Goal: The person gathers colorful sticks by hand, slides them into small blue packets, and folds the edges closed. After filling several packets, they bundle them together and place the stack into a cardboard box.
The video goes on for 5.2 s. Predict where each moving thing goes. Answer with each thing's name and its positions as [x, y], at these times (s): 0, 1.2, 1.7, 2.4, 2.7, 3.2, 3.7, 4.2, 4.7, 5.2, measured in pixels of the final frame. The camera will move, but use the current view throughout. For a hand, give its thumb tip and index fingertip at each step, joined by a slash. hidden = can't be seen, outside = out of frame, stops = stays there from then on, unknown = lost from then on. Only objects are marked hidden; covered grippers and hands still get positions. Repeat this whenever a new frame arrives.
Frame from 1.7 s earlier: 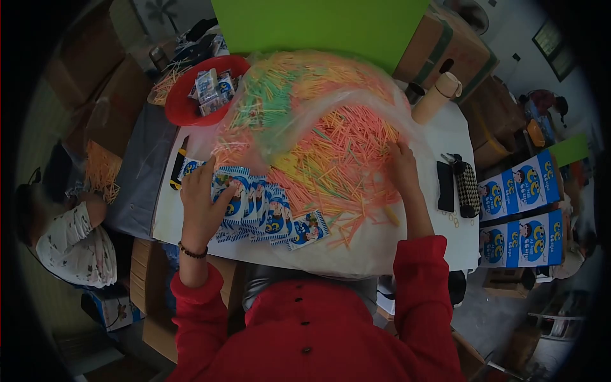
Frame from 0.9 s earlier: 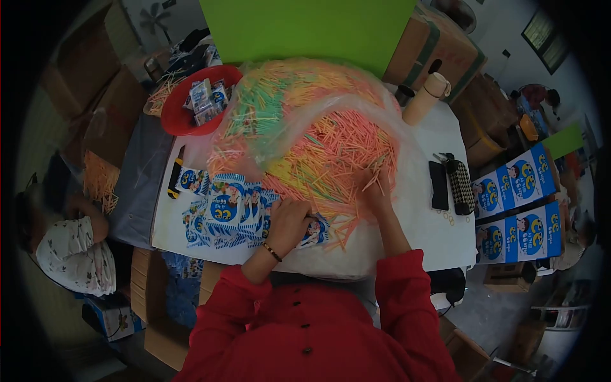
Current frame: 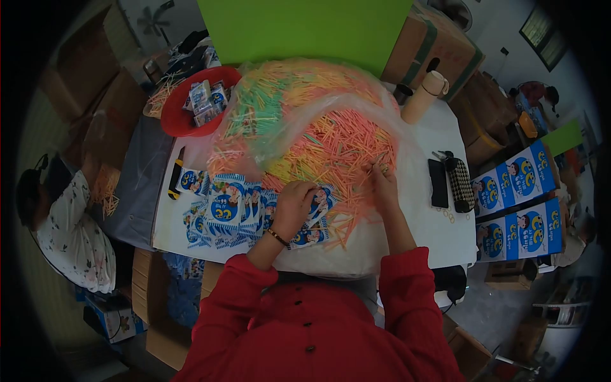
blue packet: [317, 201] [323, 205] [324, 209] [318, 207] [317, 209] [318, 215] [325, 228] [319, 224] [280, 226] hidden
bunch of colorful sticks: [379, 165] [353, 186] [341, 200] hidden hidden hidden hidden hidden hidden hidden
left hand: [314, 192]/[314, 179] [327, 221]/[324, 226] [325, 226]/[324, 224] [319, 211]/[325, 201] [320, 218]/[320, 202] [318, 229]/[320, 213] [320, 238]/[328, 221] [324, 233]/[329, 216] [288, 241]/[283, 220] [223, 196]/[207, 187]
right hand: [375, 163]/[370, 161] [351, 188]/[343, 193] [337, 200]/[328, 207] [358, 189]/[357, 178] [352, 200]/[354, 193] [362, 209]/[358, 204] [359, 218]/[361, 219] [345, 223]/[334, 215] [367, 209]/[363, 186] [269, 210]/[279, 211]

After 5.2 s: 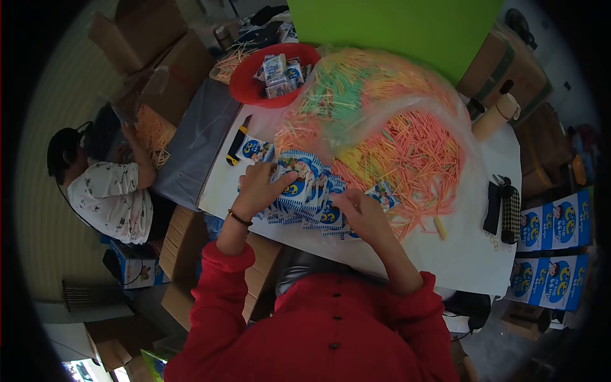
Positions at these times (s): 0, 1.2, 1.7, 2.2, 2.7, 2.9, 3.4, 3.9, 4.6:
stack of blue packets: [300, 181] [297, 236] [423, 256] [426, 249] [428, 248] [429, 250] [434, 250] [434, 254] [447, 266]
left hand: [291, 176]/[274, 163] [302, 252]/[290, 222] [412, 282]/[426, 229] [422, 269]/[427, 218] [421, 271]/[435, 224] [419, 270]/[445, 227] [424, 275]/[437, 213] [426, 272]/[439, 219] [432, 272]/[449, 257]
right hand: [337, 200]/[344, 202] [304, 249]/[312, 215] [416, 278]/[446, 238] [425, 269]/[446, 227] [422, 272]/[453, 232] [425, 272]/[455, 228] [427, 277]/[463, 235] [429, 272]/[456, 237] [430, 267]/[448, 243]

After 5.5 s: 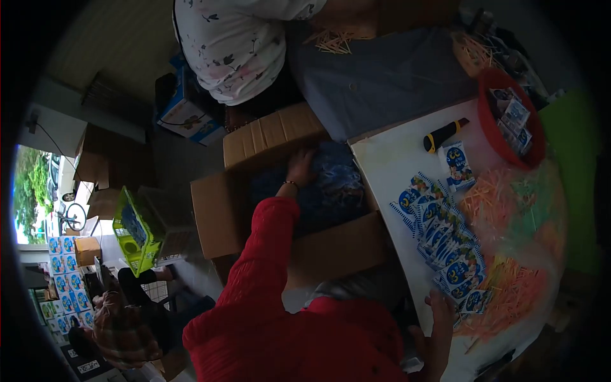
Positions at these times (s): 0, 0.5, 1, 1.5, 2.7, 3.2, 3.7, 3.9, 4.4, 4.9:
stack of blue packets: [444, 244] [444, 244] [444, 244] [444, 255] [441, 265] [429, 249] [426, 284] [422, 273] [424, 277] [424, 265]
left hand: [321, 173]/[320, 152] [306, 165]/[315, 146] [444, 243]/[436, 212] [454, 276]/[459, 242] [441, 298]/[461, 269] [429, 274]/[434, 237] [425, 315]/[456, 274] [424, 297]/[451, 264] [420, 301]/[441, 263] [419, 293]/[445, 251]
right hand: [408, 327]/[432, 298] [409, 327]/[417, 312] [464, 296]/[470, 296] [462, 290]/[480, 283] [444, 295]/[480, 282] [454, 302]/[490, 284] [430, 311]/[463, 293] [419, 291]/[454, 273] [427, 292]/[474, 285] [429, 290]/[463, 263]

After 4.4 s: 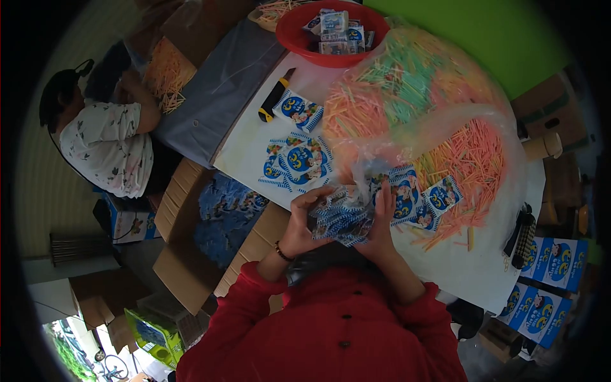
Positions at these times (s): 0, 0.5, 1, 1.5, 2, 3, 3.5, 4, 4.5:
stack of blue packets: [342, 218] [335, 209] [330, 206] [338, 202] [339, 203] [347, 221] [263, 211] [261, 197] [246, 199]
left hand: [337, 242]/[322, 199] [334, 236]/[321, 187] [337, 236]/[310, 183] [335, 236]/[325, 186] [338, 226]/[325, 182] [348, 240]/[346, 190] [245, 225]/[224, 203] [258, 204]/[247, 192] [255, 204]/[230, 183]
right hand: [340, 231]/[376, 193] [338, 228]/[350, 183] [330, 228]/[342, 185] [342, 231]/[361, 179] [341, 238]/[351, 185] [337, 230]/[352, 186] [342, 226]/[369, 180] [340, 221]/[350, 186] [360, 212]/[366, 190]

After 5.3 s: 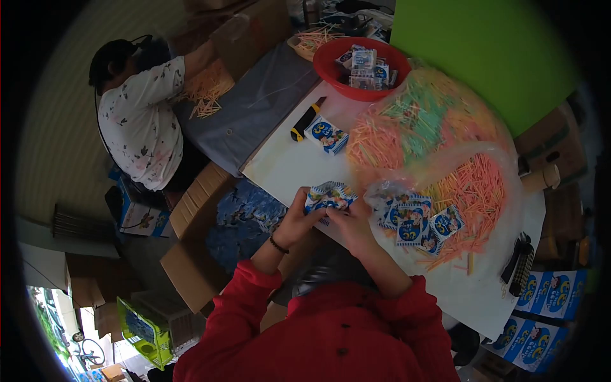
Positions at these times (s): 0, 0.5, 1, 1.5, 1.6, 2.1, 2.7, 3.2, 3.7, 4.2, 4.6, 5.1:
stack of blue packets: [330, 200] [324, 188] [329, 186] [335, 183] [333, 189] [326, 231] [271, 221] hidden hidden hidden hidden hidden
stack of blue packets: [407, 220] [407, 220] [407, 220] [407, 220] [407, 220] [407, 220] [407, 220] [407, 220] [409, 215] [396, 212] [388, 236] [384, 245]
left hand: [327, 213]/[322, 191] [326, 206]/[315, 174] [323, 212]/[312, 178] [334, 208]/[305, 171] [331, 209]/[309, 174] [309, 239]/[304, 213] [267, 220]/[265, 213] [290, 217]/[283, 204] [399, 231]/[404, 207] [380, 216]/[379, 187] [389, 240]/[391, 214] [384, 258]/[387, 220]
right hand: [329, 209]/[332, 196] [334, 204]/[342, 176] [328, 198]/[341, 177] [331, 204]/[345, 172] [334, 208]/[340, 177] [336, 235]/[331, 206] [298, 257]/[292, 221] [325, 272]/[314, 249] [410, 229]/[430, 216] [400, 236]/[421, 220] [391, 240]/[414, 217] [377, 255]/[404, 224]

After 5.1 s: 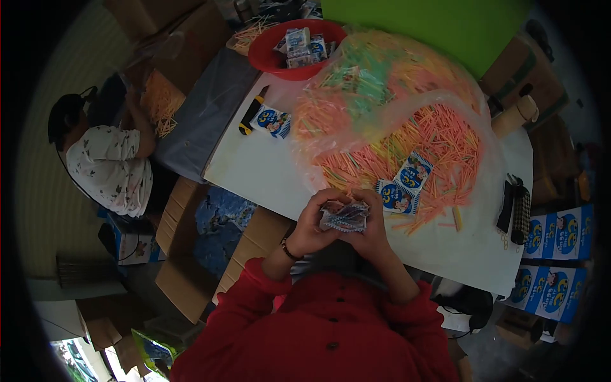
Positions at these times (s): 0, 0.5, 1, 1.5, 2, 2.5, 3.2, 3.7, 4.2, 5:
stack of blue packets: [345, 216] [343, 218] [212, 232] hidden hidden hidden hidden hidden hidden hidden
blue packet: [413, 173] [413, 173] [413, 173] [413, 173] [413, 173] [417, 177] [402, 157] [393, 168] [398, 173] [402, 157]
bunch of colorful sticks: hidden hidden hidden hidden hidden [457, 212] [462, 184] [466, 176] [461, 171] [420, 157]
left hand: [344, 229]/[334, 188] [330, 233]/[322, 205] [213, 233]/[206, 230] [226, 221]/[212, 211] [265, 187]/[264, 172] [417, 177]/[403, 167] [401, 147]/[407, 150] [391, 159]/[399, 157] [395, 163]/[403, 167] [407, 153]/[396, 148]
right hand: [338, 227]/[357, 188] [335, 229]/[343, 206] [286, 251]/[287, 211] [301, 266]/[286, 243] [382, 228]/[380, 225] [459, 217]/[466, 215] [461, 201]/[459, 189] [462, 177]/[466, 168] [463, 171]/[465, 166] [426, 160]/[418, 160]

